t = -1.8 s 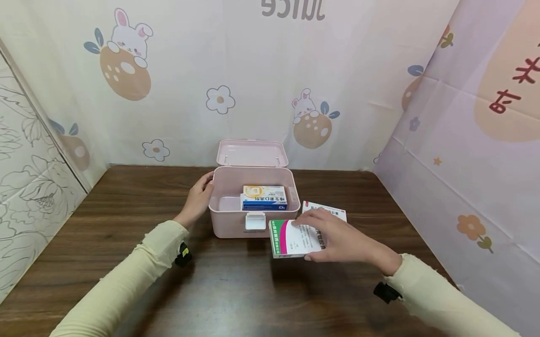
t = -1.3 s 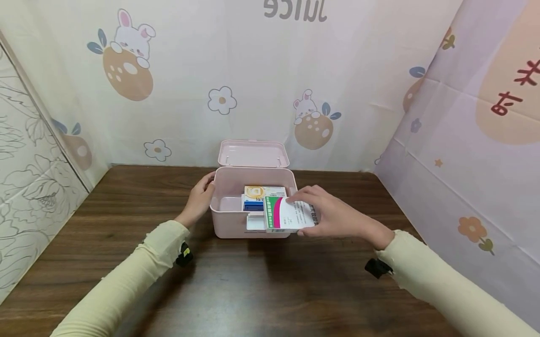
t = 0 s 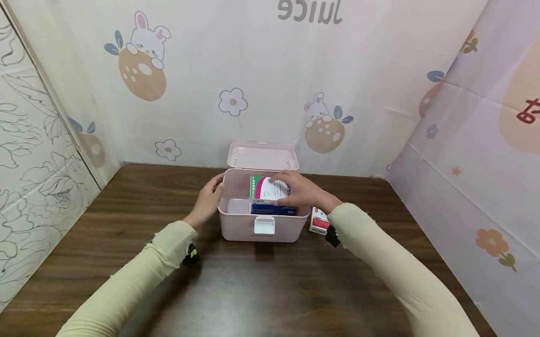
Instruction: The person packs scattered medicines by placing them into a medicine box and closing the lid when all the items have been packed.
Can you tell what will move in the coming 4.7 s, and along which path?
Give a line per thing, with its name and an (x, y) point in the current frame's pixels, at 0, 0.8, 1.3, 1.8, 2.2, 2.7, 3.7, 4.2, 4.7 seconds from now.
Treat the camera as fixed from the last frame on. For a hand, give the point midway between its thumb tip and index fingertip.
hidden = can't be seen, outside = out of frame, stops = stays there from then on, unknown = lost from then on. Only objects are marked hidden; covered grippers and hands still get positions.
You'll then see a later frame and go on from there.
red and white medicine carton: (326, 223) (326, 223) (326, 223) (326, 223) (326, 223) (326, 223) (337, 225) (339, 214) (329, 183)
right hand: (280, 193) (278, 197) (278, 200) (277, 199) (278, 198) (308, 182) (340, 227) (344, 217) (338, 186)

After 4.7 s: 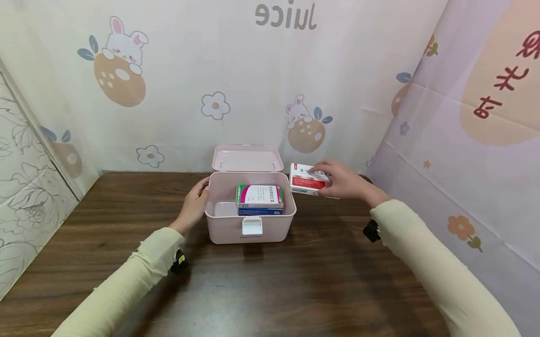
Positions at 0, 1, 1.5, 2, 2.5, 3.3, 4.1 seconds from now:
red and white medicine carton: (311, 181) (262, 182) (258, 188) (260, 191) stops
pink hinged medicine box lid: (247, 159) (247, 159) (247, 159) (247, 159) (247, 159) (248, 160) (248, 144)
left hand: (215, 183) (217, 183) (217, 183) (216, 183) (214, 178) (221, 166) (218, 149)
right hand: (321, 184) (271, 185) (267, 191) (268, 195) (275, 171) (289, 163) (292, 149)

